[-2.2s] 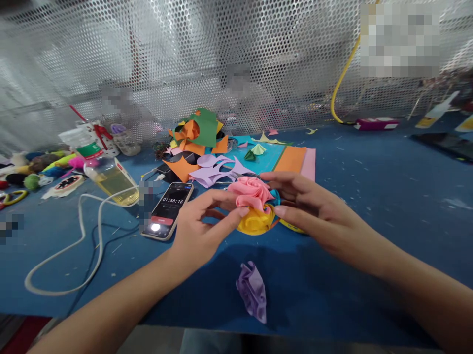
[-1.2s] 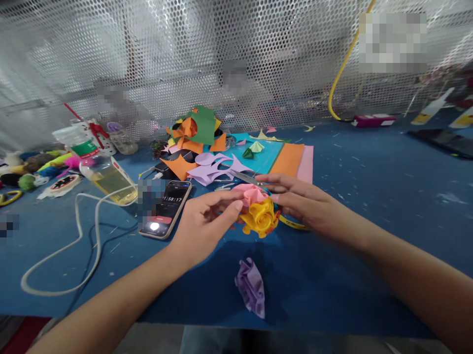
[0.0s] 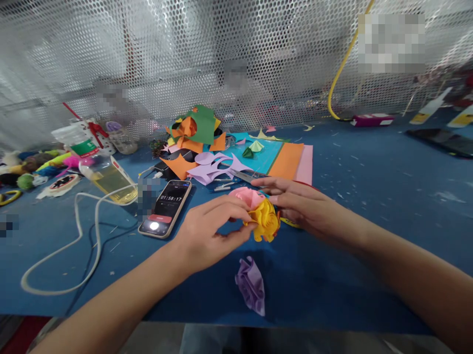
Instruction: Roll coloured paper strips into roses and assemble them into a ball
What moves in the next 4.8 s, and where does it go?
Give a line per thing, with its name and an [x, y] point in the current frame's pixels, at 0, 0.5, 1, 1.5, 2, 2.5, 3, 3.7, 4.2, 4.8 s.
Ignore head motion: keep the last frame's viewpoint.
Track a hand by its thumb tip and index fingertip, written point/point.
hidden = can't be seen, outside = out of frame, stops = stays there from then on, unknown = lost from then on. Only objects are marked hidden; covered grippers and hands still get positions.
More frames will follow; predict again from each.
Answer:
multicoloured paper rose cluster: [260, 213] [254, 212] [254, 212] [251, 214] [251, 212] [246, 220] [252, 221] [259, 224] [257, 219] [255, 213]
left hand: [252, 223]/[253, 224] [249, 213]/[250, 203] [246, 216]/[252, 207] [256, 216]/[248, 215] [251, 211]/[244, 196] [246, 211]/[245, 209] [250, 216]/[257, 215] [254, 213]/[258, 215] [254, 211]/[254, 212] [252, 219]/[262, 208]
right hand: [266, 196]/[250, 184] [261, 197]/[251, 187] [260, 215]/[252, 210] [260, 215]/[259, 218] [270, 213]/[258, 221] [270, 229]/[255, 235] [259, 214]/[258, 221] [262, 211]/[260, 218] [264, 212]/[260, 219] [270, 216]/[258, 218]

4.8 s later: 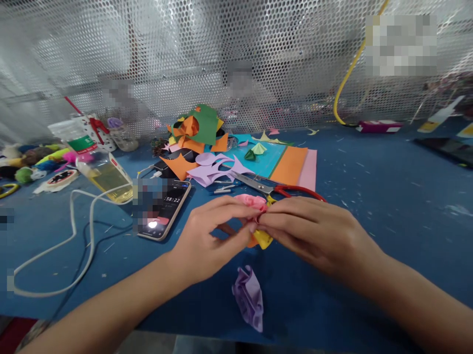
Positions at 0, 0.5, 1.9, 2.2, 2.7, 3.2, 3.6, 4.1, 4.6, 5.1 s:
multicoloured paper rose cluster: [256, 221] [259, 223] [258, 225] [258, 220] [255, 218] [256, 221] [256, 230] [259, 233] [265, 218] [270, 225]
left hand: [253, 227]/[264, 215] [253, 230]/[261, 228] [258, 232]/[260, 223] [252, 222]/[251, 204] [255, 232]/[242, 222] [255, 230]/[248, 222] [255, 224]/[251, 216] [252, 220]/[255, 206] [249, 233]/[262, 223] [249, 244]/[259, 234]
right hand: [272, 226]/[259, 226] [273, 232]/[259, 231] [269, 223]/[259, 221] [279, 222]/[263, 222] [280, 229]/[261, 227] [276, 227]/[262, 227] [266, 220]/[263, 225] [265, 220]/[265, 225] [287, 242]/[270, 242] [321, 273]/[273, 269]

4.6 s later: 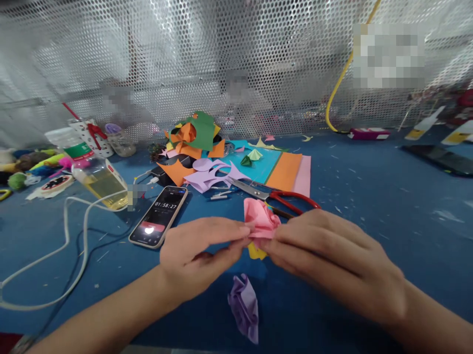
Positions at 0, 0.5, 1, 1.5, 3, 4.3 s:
multicoloured paper rose cluster: [259, 227] [263, 235] [263, 238] [262, 240] [254, 254] [257, 237]
left hand: [244, 241]/[256, 232] [244, 253]/[253, 244] [242, 253]/[255, 225] [244, 250]/[258, 230] [254, 236]/[256, 230] [243, 231]/[240, 211]
right hand: [280, 251]/[264, 251] [310, 284]/[267, 279] [305, 289]/[268, 292] [305, 281]/[265, 276] [261, 235]/[266, 244] [288, 284]/[262, 281]

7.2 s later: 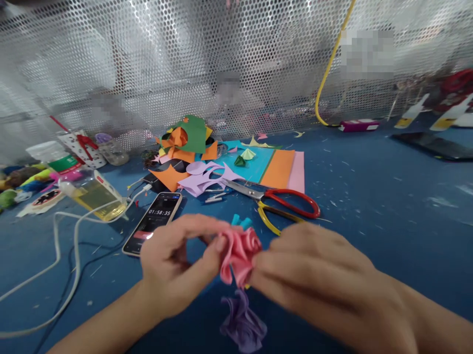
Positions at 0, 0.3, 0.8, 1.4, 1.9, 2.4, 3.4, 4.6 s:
multicoloured paper rose cluster: [239, 253] [242, 260] [242, 266] [245, 268] [244, 255] [251, 228] [251, 250] [245, 244]
purple paper rose: [243, 322] [243, 322] [243, 322] [243, 322] [243, 322] [243, 322] [237, 282] [248, 272]
left hand: [224, 241]/[232, 228] [230, 235]/[234, 228] [246, 251]/[247, 248] [243, 251]/[244, 253] [242, 245]/[243, 248] [208, 286]/[244, 301] [232, 259]/[243, 259] [240, 246]/[244, 236]

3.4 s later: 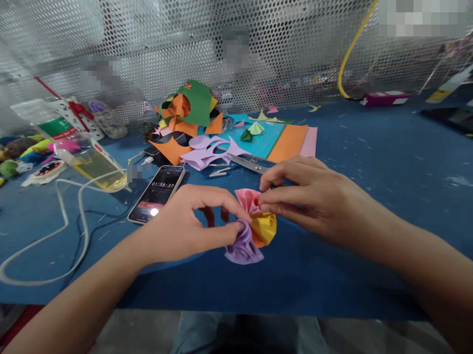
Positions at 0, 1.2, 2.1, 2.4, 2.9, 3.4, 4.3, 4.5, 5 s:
multicoloured paper rose cluster: [257, 217] [252, 212] [249, 217] [247, 211] [249, 213] [246, 212] [249, 211] [252, 210] [250, 196]
purple paper rose: [243, 245] [264, 234] [251, 238] [254, 227] [258, 231] [252, 232] [258, 229] [266, 226] [260, 220]
left hand: [237, 225]/[249, 225] [246, 214]/[252, 204] [244, 217]/[250, 222] [246, 210]/[248, 217] [250, 215]/[258, 217] [251, 215]/[252, 217] [252, 211]/[253, 220] [249, 211]/[255, 209] [248, 207]/[253, 207]
right hand: [264, 205]/[264, 214] [254, 205]/[256, 219] [254, 216]/[252, 219] [258, 201]/[257, 212] [261, 205]/[258, 222] [258, 207]/[256, 222] [261, 198]/[261, 217] [264, 195]/[264, 213] [264, 197]/[260, 208]

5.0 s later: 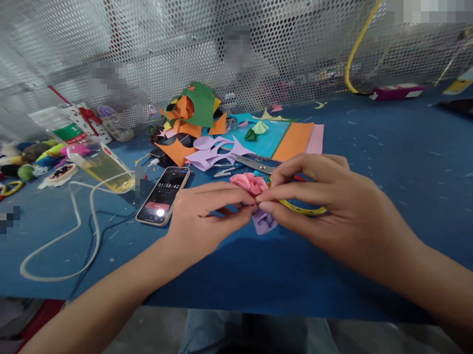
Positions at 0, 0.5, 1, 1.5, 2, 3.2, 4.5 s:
multicoloured paper rose cluster: [254, 196] [259, 184] [262, 180] [252, 180] [246, 187] [244, 194] [245, 212]
purple paper rose: [264, 218] [262, 217] [254, 203] [235, 193] [224, 193] [229, 183] [243, 185]
left hand: [253, 206]/[257, 207] [242, 200]/[242, 201] [233, 191]/[236, 174] [256, 203]/[239, 194] [230, 192]/[234, 187] [241, 197]/[248, 177] [243, 196]/[247, 187]
right hand: [269, 197]/[264, 207] [278, 172]/[249, 152] [275, 162]/[258, 156] [265, 166]/[249, 168] [252, 185]/[243, 172] [258, 203]/[246, 190] [263, 200]/[250, 203]

